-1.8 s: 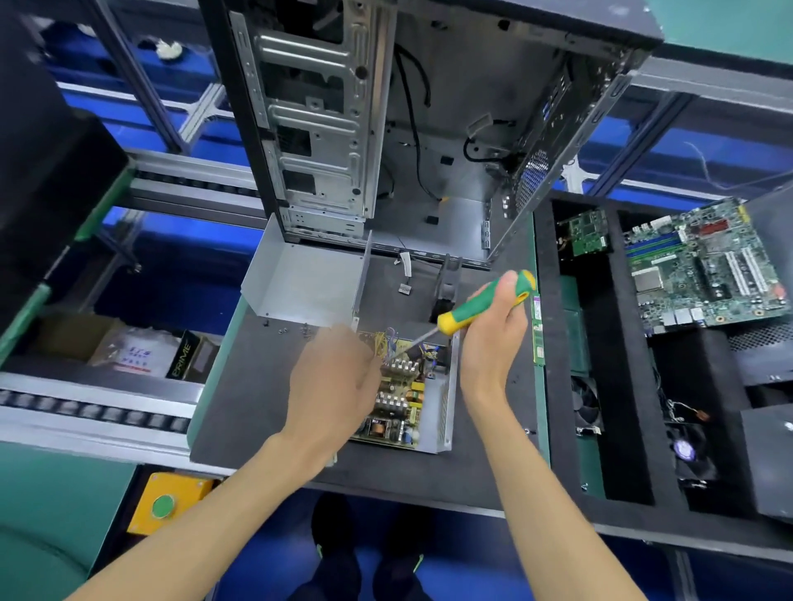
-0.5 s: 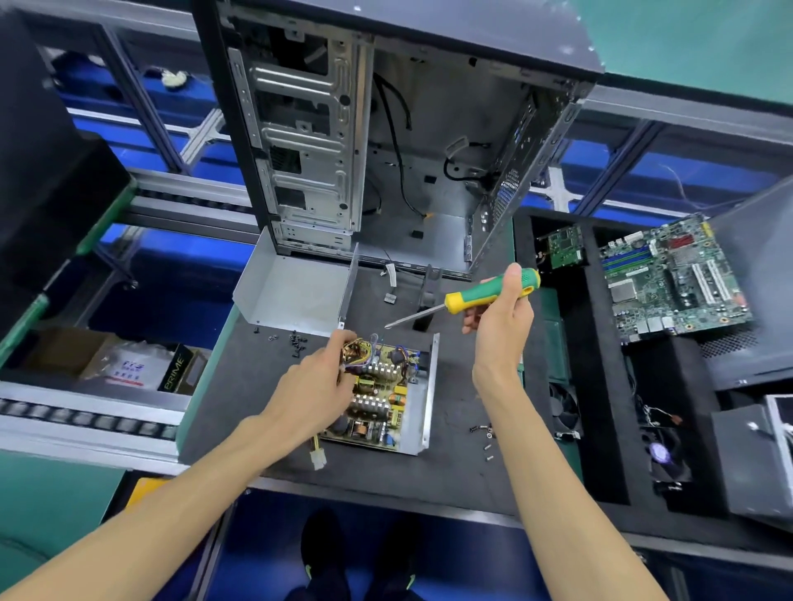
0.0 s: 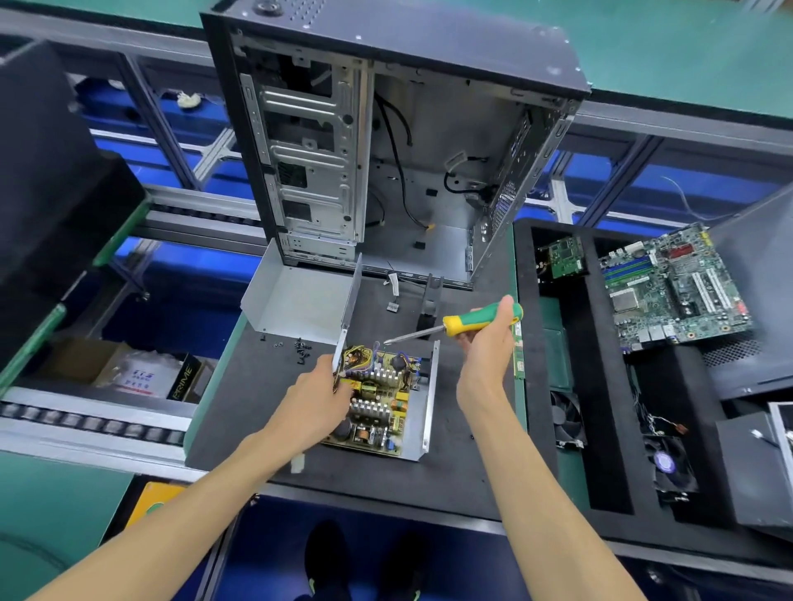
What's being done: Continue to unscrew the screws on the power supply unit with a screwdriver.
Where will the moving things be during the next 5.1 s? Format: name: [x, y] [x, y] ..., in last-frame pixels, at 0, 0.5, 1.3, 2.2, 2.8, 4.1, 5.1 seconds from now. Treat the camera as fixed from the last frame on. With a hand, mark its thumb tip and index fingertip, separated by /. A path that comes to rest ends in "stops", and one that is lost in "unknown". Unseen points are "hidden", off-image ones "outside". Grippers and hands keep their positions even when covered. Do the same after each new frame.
green and yellow screwdriver: [461, 323] [467, 317] [481, 333] [437, 353] [429, 345] hidden [402, 340]
open power supply unit: [378, 403] [367, 413] [355, 421] stops
left hand: [341, 379]/[339, 377] [320, 375]/[327, 367] [391, 388]/[407, 359] [389, 380]/[382, 377] stops
right hand: [501, 298]/[468, 314] [509, 291]/[475, 304] [508, 301]/[491, 325] [440, 332]/[448, 347] [425, 324]/[440, 344] [397, 323]/[401, 319] [395, 325]/[388, 296]

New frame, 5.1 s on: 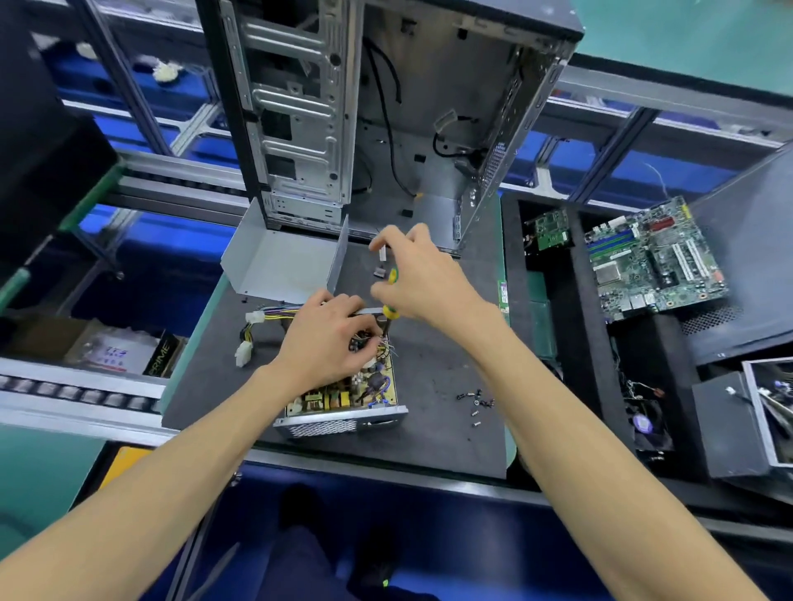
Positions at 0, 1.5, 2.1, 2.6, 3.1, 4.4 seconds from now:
green and yellow screwdriver: [390, 295] [391, 309] [397, 308] [397, 308] [393, 311] hidden
right hand: [383, 278]/[376, 250] [377, 264]/[386, 267] [393, 264]/[401, 265] [387, 284]/[394, 253] [387, 283]/[389, 261] [386, 290]/[389, 262]

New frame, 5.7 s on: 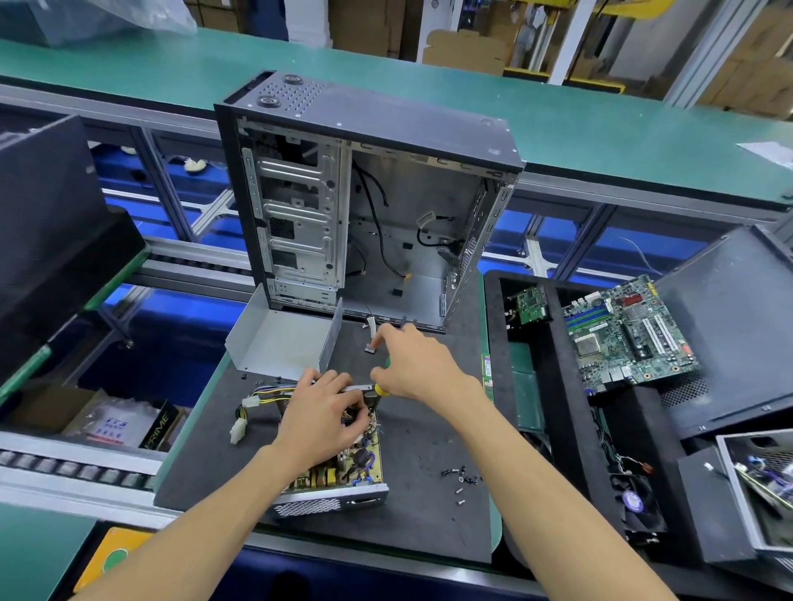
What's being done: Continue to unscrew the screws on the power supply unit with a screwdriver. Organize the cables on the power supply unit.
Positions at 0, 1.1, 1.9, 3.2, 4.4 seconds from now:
green and yellow screwdriver: [380, 385] [384, 375] [401, 381] [491, 390] [503, 467]
left hand: [365, 407]/[355, 411] [364, 406]/[355, 410] [364, 408]/[357, 411] [417, 395]/[422, 392] [439, 420]/[449, 427]
right hand: [373, 366]/[376, 345] [361, 355]/[376, 355] [390, 377]/[388, 376] [497, 359]/[497, 367] [487, 434]/[509, 437]

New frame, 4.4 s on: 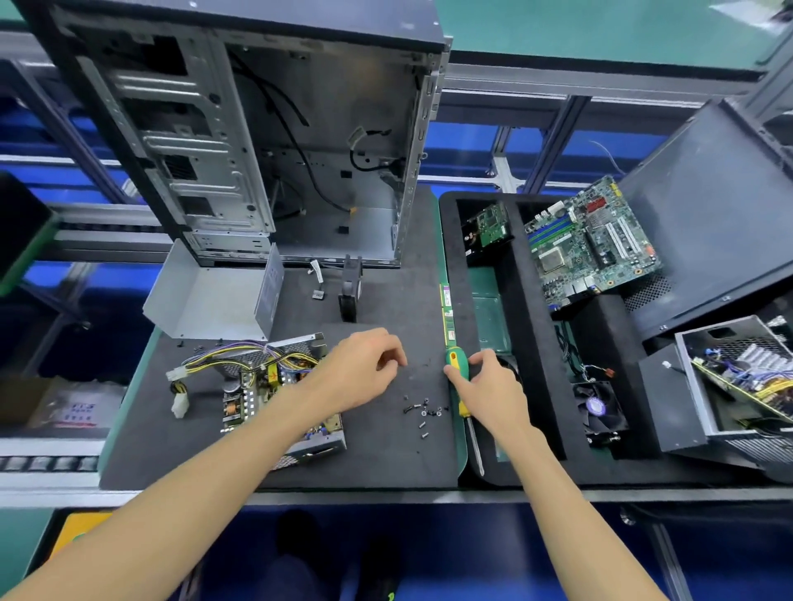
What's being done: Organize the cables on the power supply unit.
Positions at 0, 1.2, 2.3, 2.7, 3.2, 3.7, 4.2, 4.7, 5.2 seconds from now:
left hand: [391, 360]/[403, 366] [302, 341]/[288, 345] [249, 347]/[221, 372] [325, 414]/[329, 362] [311, 395]/[312, 375] [299, 380]/[305, 374] [335, 361]/[343, 330] [305, 339]/[306, 324] [300, 416]/[324, 342]
right hand: [448, 365]/[471, 365] [297, 442]/[319, 431] [339, 349]/[339, 330] [341, 351]/[353, 323] [340, 350]/[353, 322] [338, 351]/[349, 323] [340, 351]/[344, 325] stops

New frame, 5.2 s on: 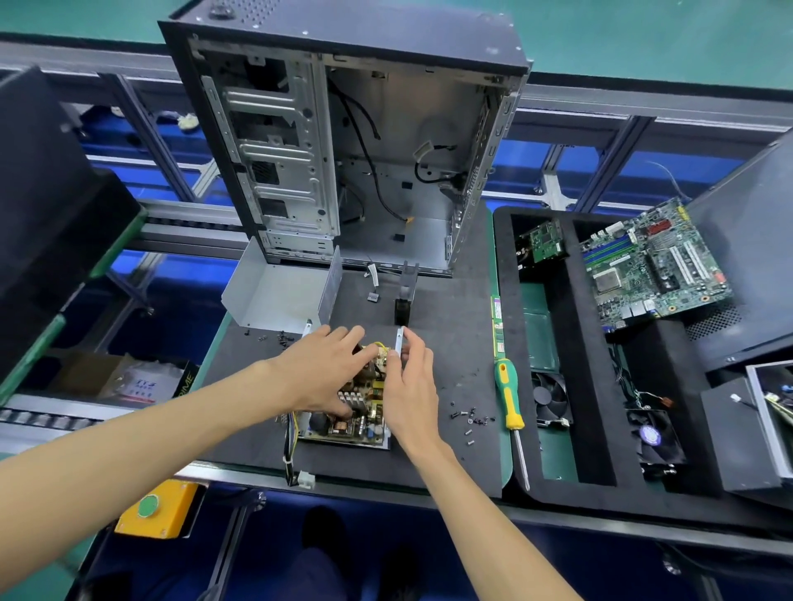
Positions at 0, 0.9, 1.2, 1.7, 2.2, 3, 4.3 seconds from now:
left hand: [354, 410]/[380, 342] [358, 407]/[371, 356] [365, 410]/[383, 350] [298, 343]/[300, 352] [239, 311]/[218, 336] [255, 333]/[237, 328] [292, 343]/[299, 334]
right hand: [394, 350]/[399, 329] [395, 351]/[399, 328] [394, 350]/[399, 328] [393, 352]/[398, 329] [355, 287]/[354, 286] [331, 301]/[331, 313] [324, 290]/[321, 325]

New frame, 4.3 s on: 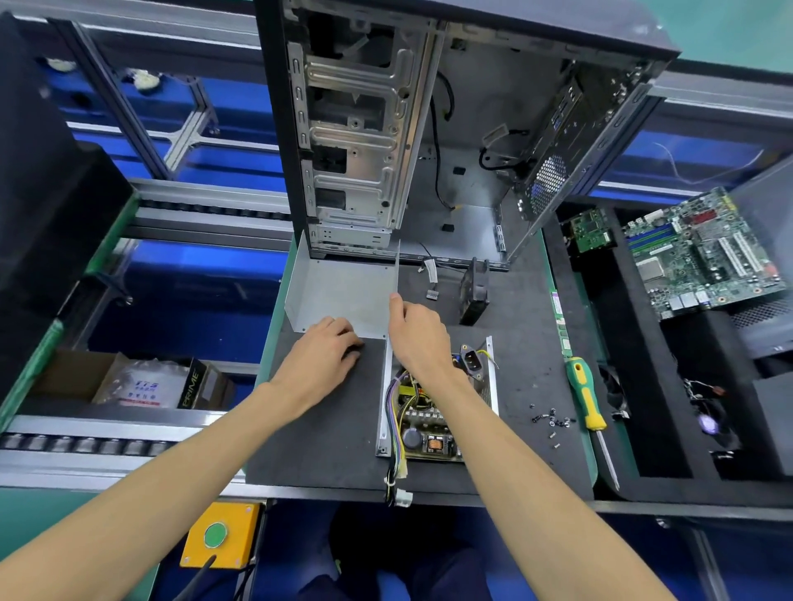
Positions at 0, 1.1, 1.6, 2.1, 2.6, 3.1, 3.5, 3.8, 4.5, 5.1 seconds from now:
left hand: [358, 349]/[361, 338] [317, 357]/[324, 335] [342, 368]/[335, 359] [328, 365]/[325, 368] [313, 375]/[306, 376] [295, 360]/[301, 350] [306, 354]/[311, 351] [303, 355]/[310, 345] [291, 354]/[297, 353] [308, 356]/[308, 343]

